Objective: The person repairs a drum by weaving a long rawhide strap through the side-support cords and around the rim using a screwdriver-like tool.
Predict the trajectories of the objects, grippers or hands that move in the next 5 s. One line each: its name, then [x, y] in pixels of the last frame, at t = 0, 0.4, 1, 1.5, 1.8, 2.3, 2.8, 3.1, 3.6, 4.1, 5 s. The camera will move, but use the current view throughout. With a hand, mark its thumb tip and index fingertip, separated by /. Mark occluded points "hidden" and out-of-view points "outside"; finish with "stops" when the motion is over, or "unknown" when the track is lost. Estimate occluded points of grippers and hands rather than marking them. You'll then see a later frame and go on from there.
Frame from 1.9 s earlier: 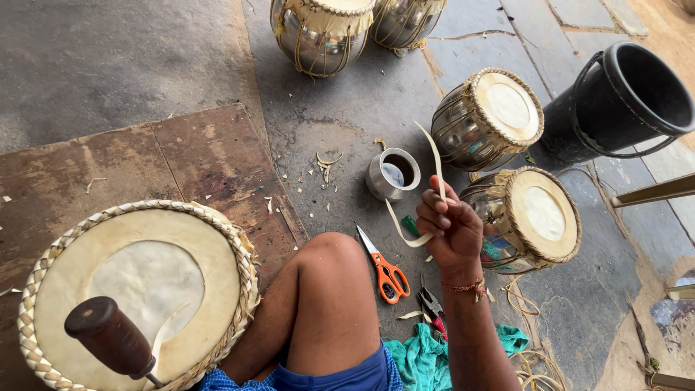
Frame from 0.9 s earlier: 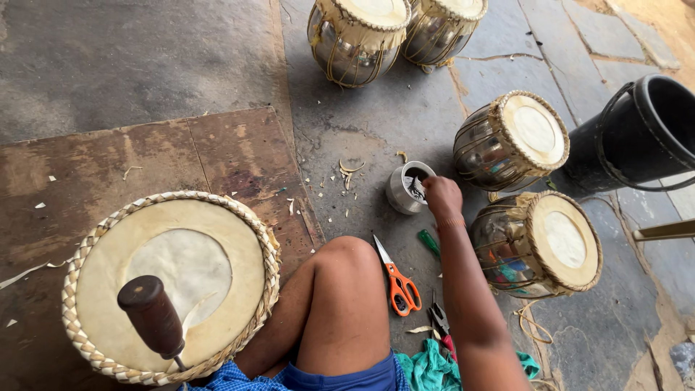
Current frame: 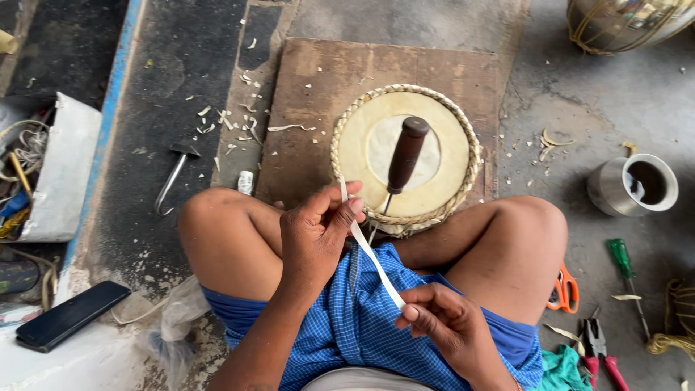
rawhide strip: [372, 257] [335, 256] [288, 267] [308, 284] [308, 283] [307, 292] [337, 218] [342, 226] [350, 240] [322, 258] [416, 204]
wooden-handled awl: [404, 163] [404, 163] [404, 163] [404, 163] [404, 163] [404, 163] [392, 154] [405, 139] [514, 32] [487, 137] [456, 257]
drum with pale braided rim: [405, 155] [405, 155] [387, 142] [380, 142] [377, 141] [381, 143] [374, 146] [381, 147] [378, 151] [365, 142] [380, 149]
left hand: [360, 201]/[359, 185] [301, 179]/[303, 170] [325, 204]/[327, 194] [347, 217]/[348, 211] [349, 217]/[347, 215] [356, 215]/[351, 214] [351, 214]/[338, 209] [353, 218]/[377, 210] [355, 220]/[376, 214] [344, 221]/[320, 191] [350, 240]/[343, 229]
right hand: [409, 310]/[399, 301] [374, 341]/[381, 331] [364, 241]/[342, 225] [361, 209]/[364, 202] [359, 210]/[362, 203] [388, 179]/[393, 174] [398, 124]/[397, 104] [397, 133]/[408, 108] [480, 62]/[525, 5] [376, 242]/[379, 227] [376, 197]/[377, 193]

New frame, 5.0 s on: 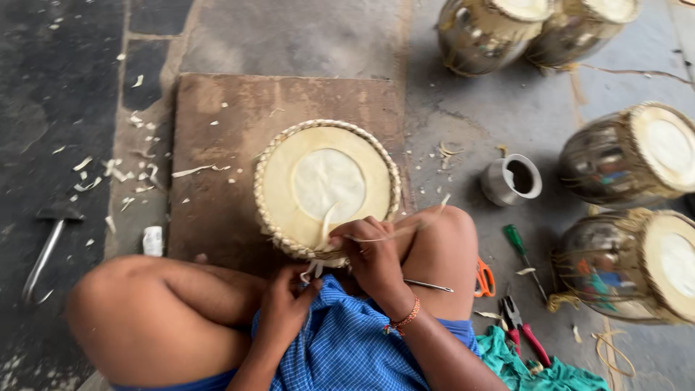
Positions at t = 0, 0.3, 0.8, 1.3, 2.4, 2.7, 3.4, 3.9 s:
rawhide strip: [375, 238] [398, 228] [384, 228] [356, 209] [354, 184] [353, 182] [354, 186] [345, 192]
wooden-handled awl: [426, 285] [426, 285] [426, 285] [429, 293] [377, 213] [351, 216] [402, 304] [376, 324]
drum with pale braided rim: [328, 188] [331, 192] [329, 192] [329, 196] [314, 190] stops
left hand: [316, 286]/[306, 275] [321, 277]/[318, 271] [325, 274]/[325, 276] [325, 267]/[322, 252] [338, 266]/[337, 244] [337, 267]/[335, 247] [339, 267]/[330, 259] [340, 269]/[330, 258]
right hand: [338, 243]/[338, 238] [349, 230]/[351, 224] [336, 232]/[344, 230] [369, 283]/[360, 267] [402, 198]/[403, 180] [350, 218]/[354, 208] [408, 323]/[389, 290] [370, 344]/[378, 298]

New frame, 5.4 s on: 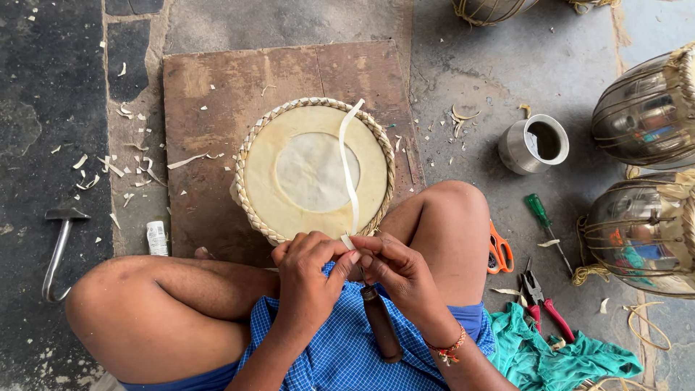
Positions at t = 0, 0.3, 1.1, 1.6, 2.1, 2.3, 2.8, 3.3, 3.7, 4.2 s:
wooden-handled awl: [378, 317] [366, 298] [362, 291] stops
left hand: [356, 255]/[348, 251] [346, 233]/[337, 230] [340, 230]/[331, 233] [345, 231]/[336, 233] [342, 231]/[332, 235] [341, 230]/[330, 233] [345, 229]/[335, 231] [345, 226]/[334, 230] [348, 234]/[339, 235] [349, 243]/[341, 243]
right hand: [363, 260]/[352, 238] [349, 303]/[357, 266] [347, 294]/[347, 275] [346, 295]/[346, 276] [347, 295]/[346, 275] [350, 296]/[346, 277] [346, 294]/[347, 276] stops

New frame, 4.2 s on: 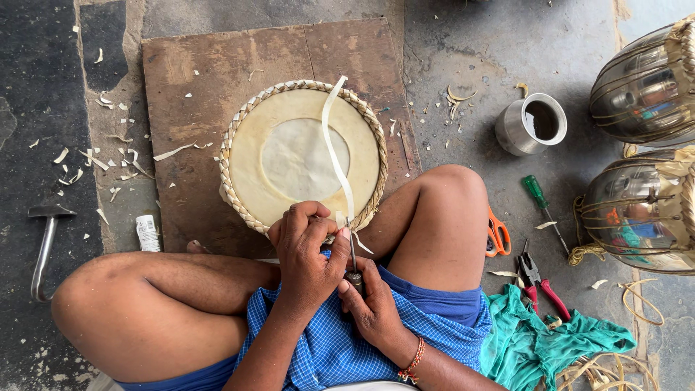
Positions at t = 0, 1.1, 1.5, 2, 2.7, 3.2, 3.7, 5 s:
rawhide strip: [335, 161] [334, 161] [338, 156] [344, 148] [345, 145] [336, 169] [346, 175] [336, 178]
wooden-handled awl: [354, 282] [363, 300] [373, 294] [357, 260] [357, 255] [369, 336] [366, 334] [367, 329]
drum with pale braided rim: [304, 161] [305, 161] [306, 155] [301, 148] [305, 144] [303, 156] [308, 166] [299, 167]
left hand: [344, 233]/[336, 232] [350, 237]/[341, 232] [348, 219]/[340, 221] [343, 195]/[336, 197] [355, 202]/[347, 200] [329, 238]/[324, 226] [328, 252]/[329, 238] [324, 253]/[319, 244]
right hand: [339, 283]/[340, 263] [356, 241]/[359, 234] [355, 278]/[340, 266] [347, 256]/[341, 241] [344, 261]/[352, 239] [376, 367]/[365, 331] [333, 271]/[343, 270] [363, 337]/[366, 301]

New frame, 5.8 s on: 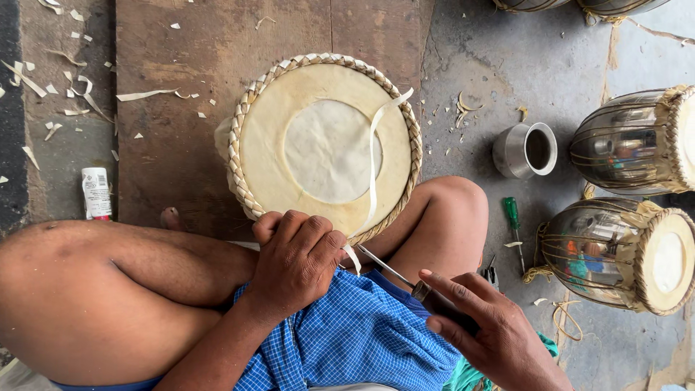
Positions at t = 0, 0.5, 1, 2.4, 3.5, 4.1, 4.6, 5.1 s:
rawhide strip: [372, 172] [376, 168] [376, 164] [374, 171] [454, 243] [419, 241] [396, 208] [384, 206]
wooden-handled awl: [432, 299] [430, 291] [432, 279] [381, 302] [407, 329] [407, 329] [400, 310] [377, 293]
drum with pale braided rim: [325, 152] [323, 147] [321, 144] [352, 156] [372, 175] [365, 163] [371, 170] [358, 162]
left hand: [346, 251]/[342, 239] [347, 247]/[343, 236] [338, 242]/[340, 237] [357, 259]/[356, 247] [386, 229]/[379, 212] [429, 313]/[417, 306] [371, 244]/[361, 242] [352, 237]/[344, 239]
right hand: [431, 319]/[422, 274] [443, 316]/[423, 272] [445, 289]/[425, 261] [392, 294]/[371, 272] [465, 323]/[441, 308] [414, 307]/[410, 302] [393, 299]/[399, 265] [366, 291]/[354, 273]

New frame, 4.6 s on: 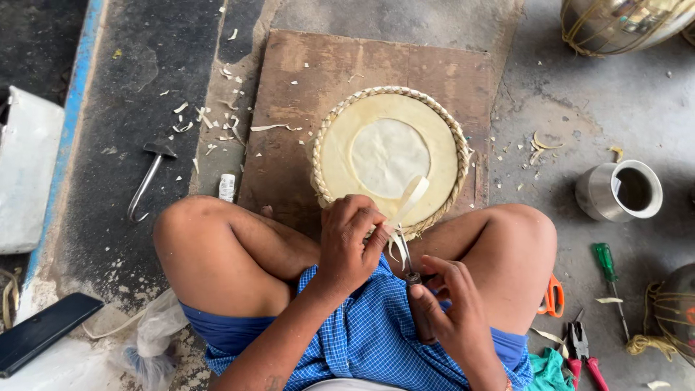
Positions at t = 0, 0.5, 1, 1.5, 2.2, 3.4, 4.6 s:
rawhide strip: [413, 195] [408, 199] [411, 201] [396, 227] [396, 225] [350, 285] [379, 257]
wooden-handled awl: [417, 295] [403, 285] [398, 284] [460, 362] [413, 340] [413, 340] [415, 347]
left hand: [389, 224]/[381, 222] [378, 222]/[371, 222] [385, 224]/[379, 224] [379, 228]/[374, 224] [370, 242]/[374, 228] [368, 243]/[375, 237] [386, 235]/[379, 226]
right hand: [413, 287]/[423, 259] [392, 282]/[386, 269] [391, 284]/[383, 274] [454, 384]/[438, 346] [400, 259]/[409, 278] [393, 267]/[392, 280] [423, 367]/[415, 331]

